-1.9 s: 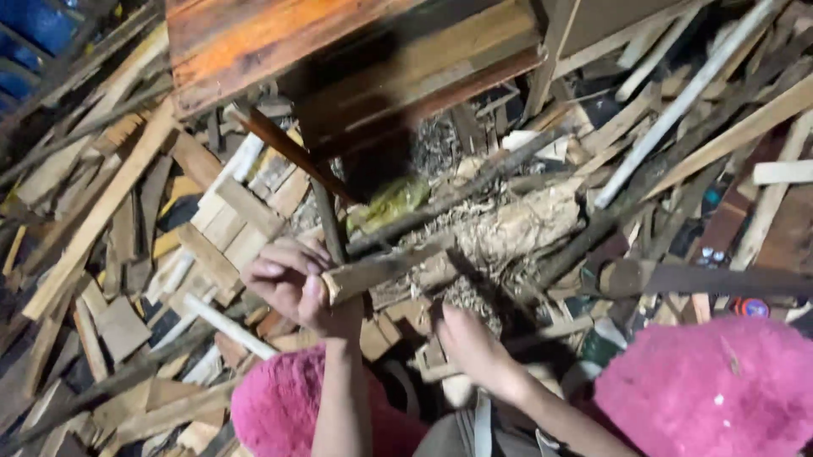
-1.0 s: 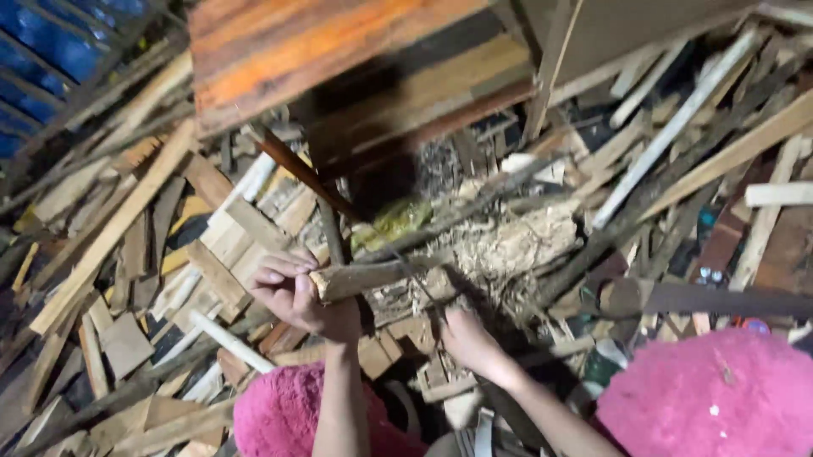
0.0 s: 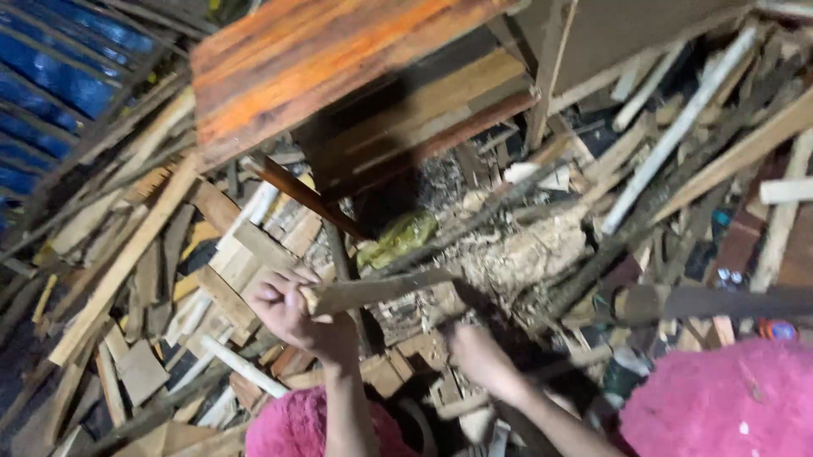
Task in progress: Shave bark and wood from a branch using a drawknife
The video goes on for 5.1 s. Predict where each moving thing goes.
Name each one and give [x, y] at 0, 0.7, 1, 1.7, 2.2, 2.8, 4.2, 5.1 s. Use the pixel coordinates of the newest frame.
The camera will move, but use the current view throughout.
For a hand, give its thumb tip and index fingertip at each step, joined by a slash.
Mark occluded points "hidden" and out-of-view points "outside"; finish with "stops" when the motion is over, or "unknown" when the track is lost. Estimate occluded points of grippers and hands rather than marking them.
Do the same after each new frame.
peeled pale wooden branch: [379, 289] [376, 287] [380, 286] [378, 283] [370, 284] [364, 281] [373, 275] [375, 279]
dark long-handled knife with hooked blade: [465, 340] [493, 335] [444, 373] [465, 343] [461, 342] [457, 351] [459, 352] [474, 334]
left hand: [293, 289]/[273, 294] [285, 292]/[286, 288] [287, 293]/[300, 286] [294, 277]/[282, 278] [283, 277]/[282, 266] [271, 277]/[264, 270] [277, 272]/[277, 276] [272, 266]/[272, 265]
right hand: [466, 334]/[455, 350] [475, 327]/[474, 341] [438, 367]/[423, 379] [453, 329]/[453, 362] [441, 326]/[450, 362] [436, 332]/[443, 363] [439, 337]/[449, 369] [449, 306]/[454, 333]

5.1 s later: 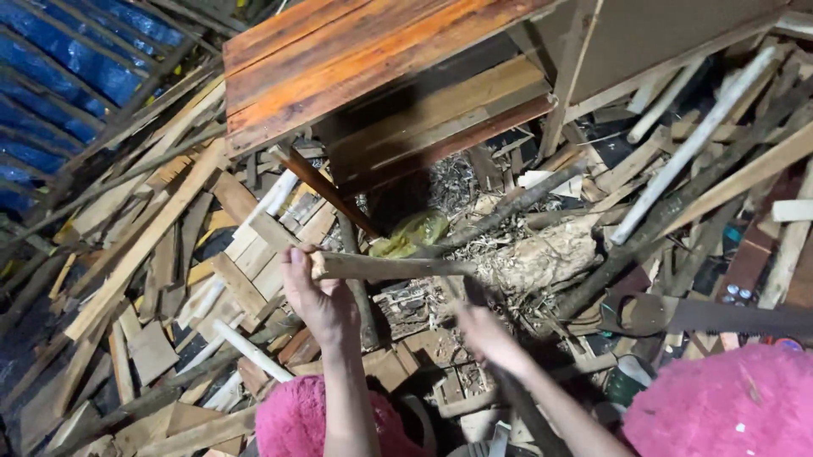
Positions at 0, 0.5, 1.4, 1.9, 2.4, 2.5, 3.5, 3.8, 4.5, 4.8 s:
peeled pale wooden branch: [391, 268] [393, 278] [394, 279] [390, 276] [395, 280] [393, 285] [386, 281] [386, 285] [401, 288] [398, 293]
dark long-handled knife with hooked blade: [480, 333] [488, 327] [453, 355] [442, 359] [463, 353] [479, 343] [455, 343] [505, 325] [444, 357] [468, 347]
left hand: [294, 247]/[293, 247] [298, 281]/[302, 271] [325, 270]/[306, 266] [328, 268]/[311, 275] [331, 274]/[319, 280] [325, 268]/[311, 281] [320, 261]/[308, 273] [316, 263]/[305, 282] [325, 291]/[304, 278] [316, 287]/[303, 287]
right hand: [457, 303]/[460, 330] [471, 312]/[480, 340] [437, 350]/[440, 369] [427, 364]/[446, 391] [447, 348]/[439, 361] [455, 330]/[458, 350] [435, 338]/[434, 351] [485, 304]/[489, 322] [425, 362]/[434, 390] [458, 352]/[453, 360]

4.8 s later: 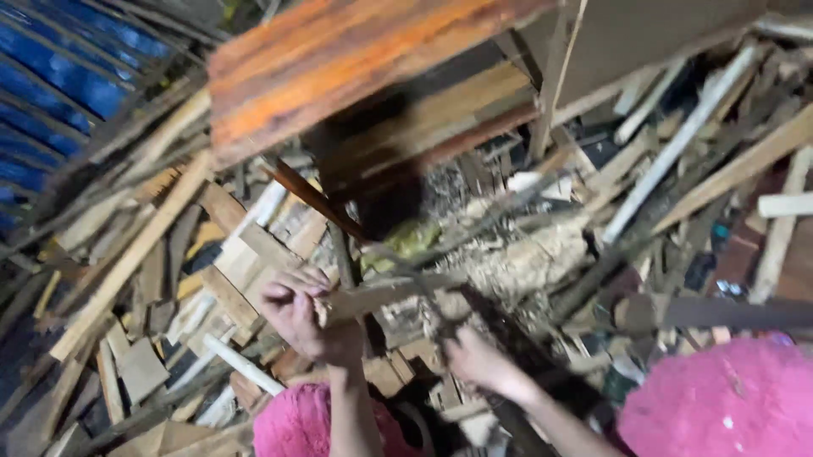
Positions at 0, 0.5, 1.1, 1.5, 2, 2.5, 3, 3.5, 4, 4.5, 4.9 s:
peeled pale wooden branch: [386, 293] [387, 283] [393, 292] [383, 288] [378, 291] [378, 287] [371, 289] [373, 294] [375, 341] [358, 378] [350, 374]
dark long-handled knife with hooked blade: [460, 345] [432, 364] [462, 359] [469, 344] [473, 344] [495, 344] [492, 340] [490, 337] [496, 339] [499, 368] [497, 373]
left hand: [303, 290]/[289, 290] [299, 289]/[283, 291] [305, 297]/[322, 295] [282, 296]/[268, 291] [274, 292]/[260, 289] [284, 280]/[282, 281] [273, 286]/[264, 284] [276, 297]/[268, 295] [296, 390]/[307, 395] [312, 441]/[323, 447] [325, 437]/[294, 443]
right hand: [449, 350]/[445, 359] [420, 376]/[432, 401] [445, 349]/[450, 365] [457, 344]/[457, 351] [454, 327]/[458, 349] [475, 322]/[482, 345] [476, 323]/[480, 338] [471, 318]/[476, 338] [482, 317]/[479, 330] [485, 347]/[486, 359] [478, 349]/[478, 362]

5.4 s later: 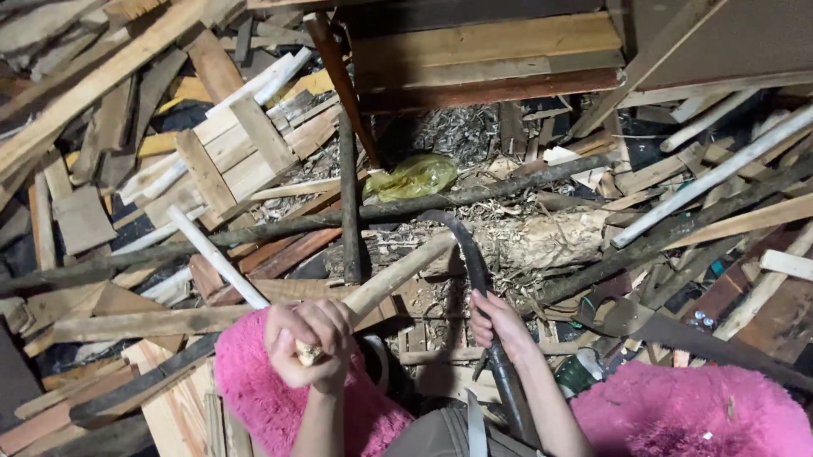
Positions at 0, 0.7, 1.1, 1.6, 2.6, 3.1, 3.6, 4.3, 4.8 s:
peeled pale wooden branch: [379, 288] [416, 287] [417, 272] [412, 204] [397, 199] [376, 210] [373, 214] [458, 208] [493, 219]
dark long-handled knife with hooked blade: [488, 322] [512, 319] [507, 314] [478, 301] [457, 305] [465, 302] [464, 304] [504, 318] [504, 318]
left hand: [338, 347]/[306, 337] [326, 313]/[330, 322] [306, 275]/[322, 277] [315, 158]/[337, 166] [267, 153]/[301, 159] [241, 170]/[271, 173] [244, 174]/[272, 179] [263, 183]/[286, 199] [445, 208]/[456, 155]
right hand: [476, 295]/[472, 305] [500, 293]/[499, 307] [490, 291]/[487, 299] [466, 306]/[460, 286] [436, 292]/[434, 272] [453, 288]/[448, 279] [447, 286]/[446, 290] [592, 210]/[555, 212] [471, 246]/[473, 223]

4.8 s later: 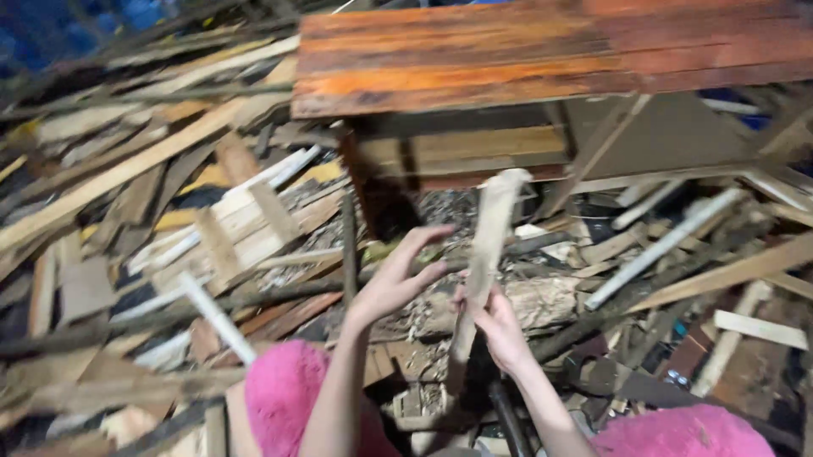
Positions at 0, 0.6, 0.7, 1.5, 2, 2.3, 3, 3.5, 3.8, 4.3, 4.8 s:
peeled pale wooden branch: [480, 279] [397, 276] [389, 283] [432, 271] [457, 270] [461, 265] [439, 274] [410, 268] [415, 266] [408, 267] [409, 269]
dark long-handled knife with hooked blade: [493, 371] [487, 365] [487, 366] [476, 345] [468, 365] [467, 373] [463, 352] [462, 361] [464, 343] [452, 347] [473, 350]
left hand: [448, 268]/[452, 229] [403, 251]/[378, 223] [393, 246]/[389, 231] [419, 253]/[409, 253] [438, 263]/[400, 237] [442, 266]/[396, 234] [430, 281]/[387, 245] [371, 234]/[361, 227] [375, 242]/[380, 235] [340, 249]/[365, 244] [332, 244]/[354, 251]
right hand: [465, 302]/[464, 284] [475, 348]/[480, 365] [478, 352]/[468, 345] [471, 358]/[458, 339] [470, 377]/[459, 362] [464, 378]/[463, 392] [452, 355]/[441, 347] [451, 342]/[447, 350] [456, 341]/[447, 337] [445, 344]/[441, 333] [461, 336]/[460, 338]

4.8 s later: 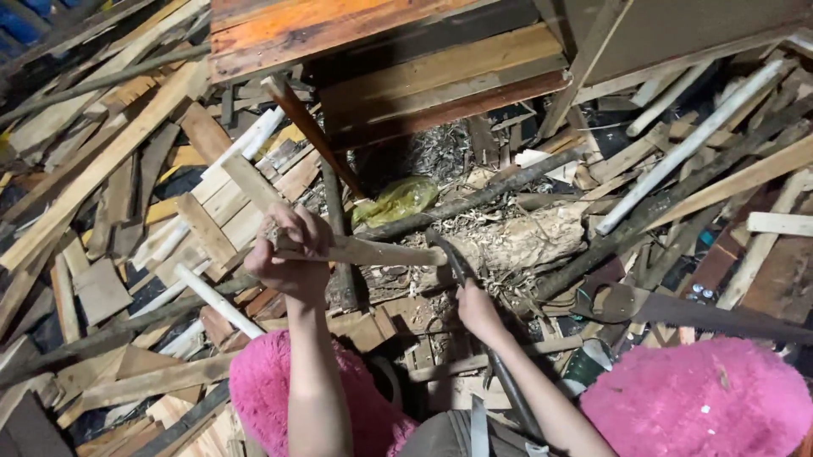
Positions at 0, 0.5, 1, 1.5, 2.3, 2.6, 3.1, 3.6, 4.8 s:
peeled pale wooden branch: [358, 251] [385, 235] [411, 194] [439, 225] [442, 259] [418, 256] [401, 275] [390, 279] [388, 263]
dark long-handled knife with hooked blade: [475, 307] [497, 335] [486, 374] [491, 396] [500, 377] [499, 382] [547, 317] [534, 310] [522, 325]
left hand: [258, 239]/[291, 241] [376, 194]/[379, 172] [434, 206]/[432, 186] [452, 231]/[433, 211] [462, 260]/[457, 238] [437, 255]/[427, 242] [433, 262]/[438, 242] [426, 272]/[427, 260] [412, 249]/[406, 233]
right hand: [461, 294]/[461, 295] [479, 322]/[485, 320] [477, 389]/[475, 404] [479, 396]/[477, 413] [488, 383]/[496, 393] [497, 424]/[491, 423] [539, 354]/[551, 334] [512, 333]/[536, 312] [514, 336]/[518, 331]

